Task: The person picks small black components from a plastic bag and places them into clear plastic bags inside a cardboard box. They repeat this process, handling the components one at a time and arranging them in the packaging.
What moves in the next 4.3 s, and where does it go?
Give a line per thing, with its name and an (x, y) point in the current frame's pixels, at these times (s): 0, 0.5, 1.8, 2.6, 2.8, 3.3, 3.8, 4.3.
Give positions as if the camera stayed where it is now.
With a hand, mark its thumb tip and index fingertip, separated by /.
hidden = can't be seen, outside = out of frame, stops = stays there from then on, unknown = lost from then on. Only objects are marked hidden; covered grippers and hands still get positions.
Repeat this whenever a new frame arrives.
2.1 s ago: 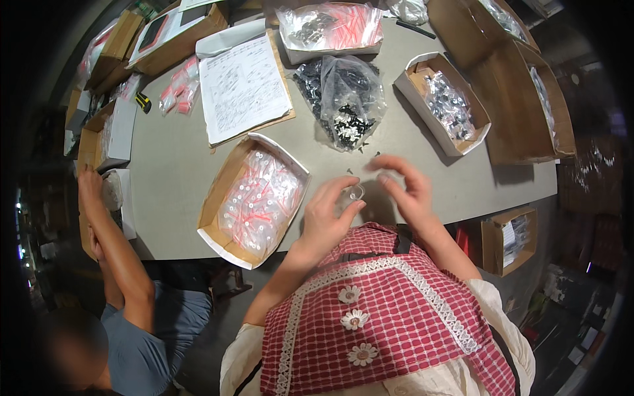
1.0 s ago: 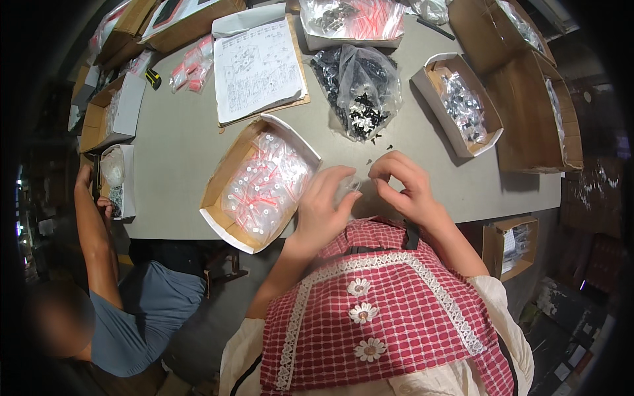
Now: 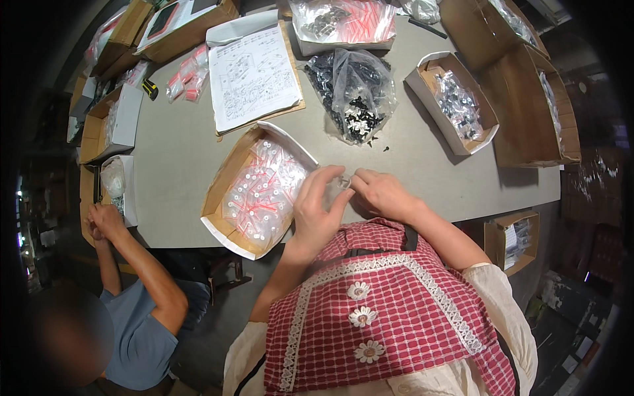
small clear zip bag: (342, 184) (339, 184) (349, 190) (379, 170) (365, 186) (359, 197) (393, 154) hidden
left hand: (346, 191)/(339, 170) (344, 191)/(339, 171) (350, 196)/(354, 172) (343, 181)/(341, 166) (356, 182)/(355, 172) (353, 178)/(351, 179) (327, 164)/(322, 162) (286, 162)/(285, 170)
right hand: (360, 196)/(357, 185) (370, 183)/(373, 175) (359, 194)/(358, 184) (388, 173)/(388, 166) (377, 188)/(376, 178) (363, 186)/(366, 185) (400, 155)/(398, 158) (371, 170)/(366, 160)

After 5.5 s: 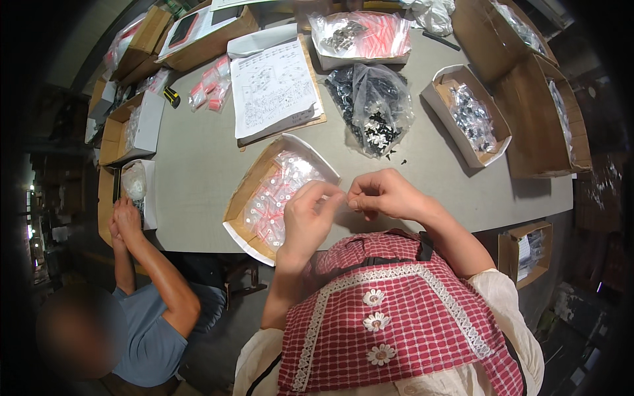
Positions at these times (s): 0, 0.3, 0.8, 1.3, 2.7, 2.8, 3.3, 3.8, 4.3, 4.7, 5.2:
small clear zip bag: (346, 201) (350, 207) (364, 206) (365, 193) (372, 190) (373, 190) (375, 191) (373, 190) (373, 193) (373, 193) (379, 192)
left hand: (339, 196)/(335, 194) (343, 198)/(339, 197) (359, 210)/(354, 207) (366, 204)/(364, 181) (379, 196)/(375, 179) stops
right hand: (352, 204)/(354, 205) (352, 205)/(360, 207) (367, 197)/(375, 199) (370, 190)/(373, 177) (401, 154)/(404, 151) (401, 152)/(404, 149) (419, 158)/(422, 151) (397, 164)/(398, 156) (388, 153)/(389, 146) (398, 163)/(400, 157) (394, 189)/(392, 184)

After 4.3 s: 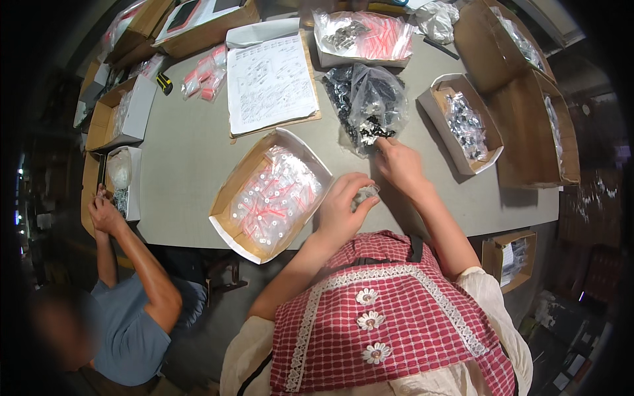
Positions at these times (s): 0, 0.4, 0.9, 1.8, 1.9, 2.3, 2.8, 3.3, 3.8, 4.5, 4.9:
small clear zip bag: (365, 194) (364, 194) (371, 193) (387, 193) (386, 204) (375, 215) (367, 218) (429, 147) hidden hidden hidden
small clear zip bag: hidden hidden hidden hidden hidden hidden hidden hidden (302, 173) (340, 187) (328, 185)
left hand: (373, 199)/(370, 182) (373, 199)/(370, 183) (372, 200)/(370, 181) (361, 194)/(360, 181) (364, 190)/(367, 182) (374, 195)/(373, 201) (368, 197)/(368, 205) (327, 168)/(323, 163) (298, 167)/(300, 173) (331, 189)/(333, 179) (330, 182)/(325, 173)
right hand: (381, 155)/(382, 148) (389, 165)/(392, 159) (387, 190)/(384, 186) (398, 186)/(399, 185) (398, 188)/(400, 188) (385, 200)/(386, 196) (376, 204)/(376, 208) (436, 158)/(430, 160) (394, 172)/(388, 165) (348, 187)/(348, 186) (352, 203)/(364, 205)

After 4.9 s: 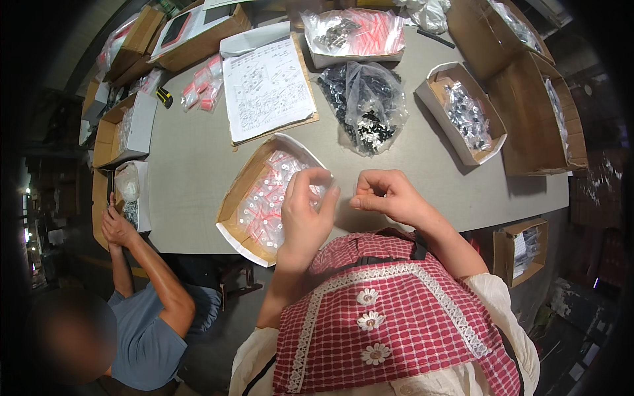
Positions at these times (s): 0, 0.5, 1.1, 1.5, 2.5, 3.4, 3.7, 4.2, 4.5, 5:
small clear zip bag: (328, 186) (359, 211) (358, 193) (364, 194) (368, 196) (360, 195) (365, 191) (390, 190) (377, 197) (371, 213)
left hand: (330, 183)/(324, 175) (355, 209)/(351, 213) (359, 200)/(356, 181) (366, 198)/(361, 183) (376, 202)/(369, 183) (370, 200)/(361, 182) (370, 199)/(363, 181) (363, 196)/(355, 174) (367, 187)/(368, 180) (367, 197)/(364, 200)
right hand: (353, 203)/(365, 204) (360, 208)/(365, 207) (367, 185)/(369, 176) (370, 159)/(376, 155) (397, 188)/(390, 166) (383, 165)/(381, 159) (383, 189)/(380, 180) (397, 177)/(393, 179) (391, 189)/(387, 188) (376, 198)/(375, 197)

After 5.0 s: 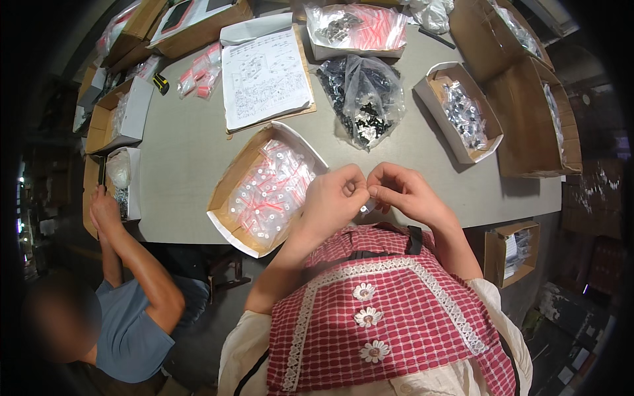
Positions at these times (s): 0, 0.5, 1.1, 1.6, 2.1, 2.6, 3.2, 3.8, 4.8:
small clear zip bag: (366, 205) (377, 188) hidden hidden hidden hidden hidden hidden hidden
small clear zip bag: hidden hidden (300, 175) (311, 167) (328, 193) (344, 197) (358, 186) (354, 203) (357, 186)
left hand: (363, 189)/(359, 192) (339, 169)/(338, 171) (296, 170)/(293, 168) (301, 173)/(299, 170) (323, 182)/(321, 178) (344, 193)/(340, 198) (353, 186)/(345, 190) (350, 198)/(344, 202) (356, 197)/(352, 183)
right hand: (371, 190)/(370, 190) (391, 169)/(390, 184) (375, 170)/(370, 164) (326, 177)/(327, 171) (337, 187)/(339, 190) (346, 202)/(355, 205) (366, 184)/(373, 185) (356, 198)/(361, 200) (368, 167)/(366, 153)

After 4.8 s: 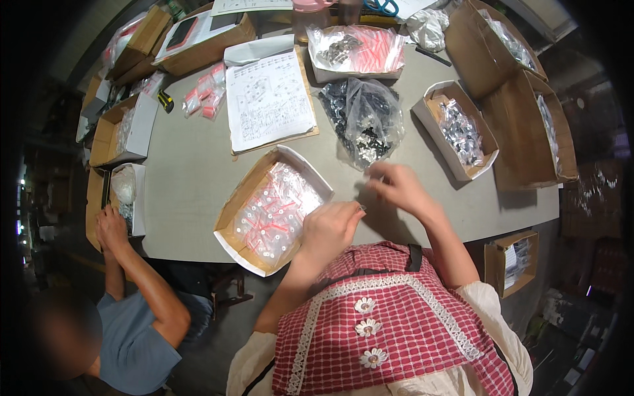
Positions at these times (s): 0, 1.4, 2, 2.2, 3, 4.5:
small clear zip bag: (360, 207) (369, 206) (362, 206) (358, 205) (338, 204) (354, 207)
left hand: (359, 218)/(355, 204) (371, 217)/(365, 198) (369, 214)/(366, 196) (364, 210)/(361, 194) (346, 208)/(341, 187) (353, 217)/(357, 190)
right hand: (369, 188)/(368, 175) (391, 205)/(378, 197) (401, 179)/(399, 169) (396, 186)/(398, 179) (368, 195)/(364, 182) (364, 209)/(353, 196)

